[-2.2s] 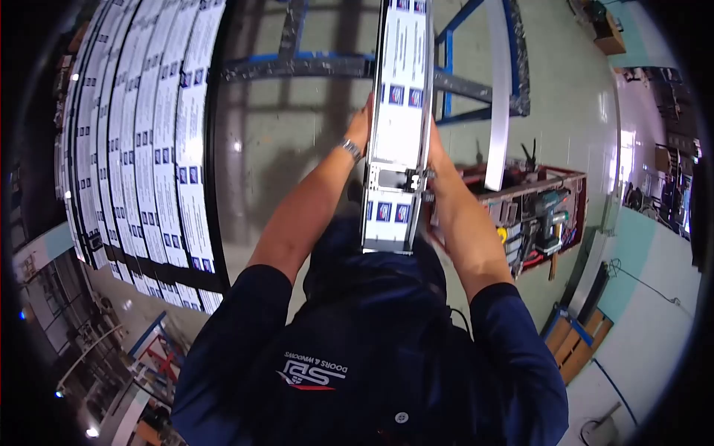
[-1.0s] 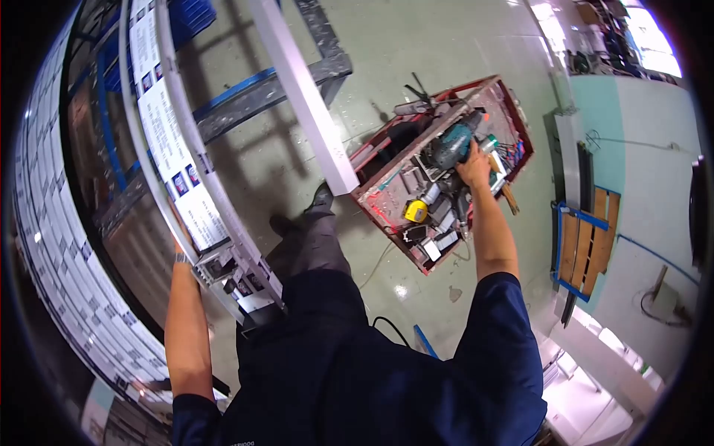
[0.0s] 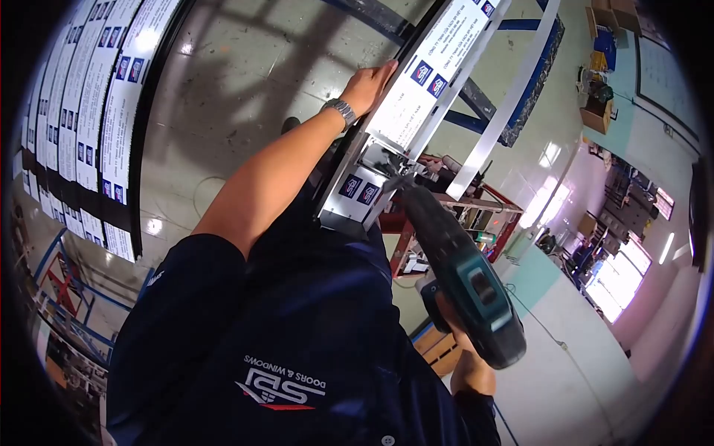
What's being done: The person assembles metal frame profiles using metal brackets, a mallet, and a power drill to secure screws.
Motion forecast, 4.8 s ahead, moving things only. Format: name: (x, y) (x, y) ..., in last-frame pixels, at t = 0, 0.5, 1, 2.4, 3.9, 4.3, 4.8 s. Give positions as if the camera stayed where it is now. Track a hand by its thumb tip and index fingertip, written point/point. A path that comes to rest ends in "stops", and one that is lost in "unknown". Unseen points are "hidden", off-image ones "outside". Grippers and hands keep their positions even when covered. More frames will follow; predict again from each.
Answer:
teal and black cordless drill: (463, 271) (460, 243) (452, 226) (442, 212) (464, 246) (446, 267) (423, 253)
right hand: (441, 292)/(454, 269) (436, 262)/(447, 225) (441, 242)/(441, 205) (444, 212)/(449, 200) (463, 257)/(461, 224) (438, 280)/(438, 251) (421, 270)/(419, 236)

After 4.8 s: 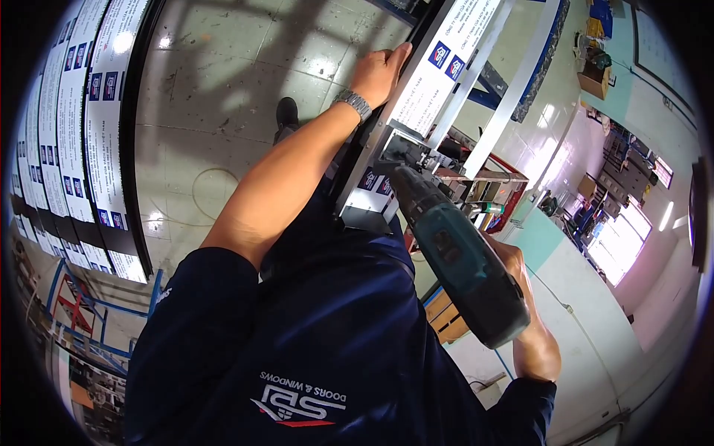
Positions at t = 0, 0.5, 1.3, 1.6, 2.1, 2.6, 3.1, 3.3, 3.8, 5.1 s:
teal and black cordless drill: (460, 256) (450, 249) (451, 243) (450, 241) (450, 242) (452, 239) (449, 238) (448, 242) (451, 232) (473, 237)
left hand: (410, 46)/(397, 70) (407, 45)/(398, 68) (409, 46)/(399, 70) (408, 45)/(397, 71) (409, 44)/(396, 72) (409, 42)/(394, 70) (409, 43)/(395, 70) (409, 43)/(396, 71) (410, 45)/(396, 68) (428, 51)/(406, 21)
right hand: (458, 274)/(455, 240) (480, 239)/(472, 208) (460, 249)/(461, 217) (463, 253)/(459, 212) (463, 250)/(460, 212) (463, 253)/(468, 223) (460, 252)/(464, 221) (466, 245)/(473, 216) (462, 251)/(456, 195) (464, 250)/(480, 245)

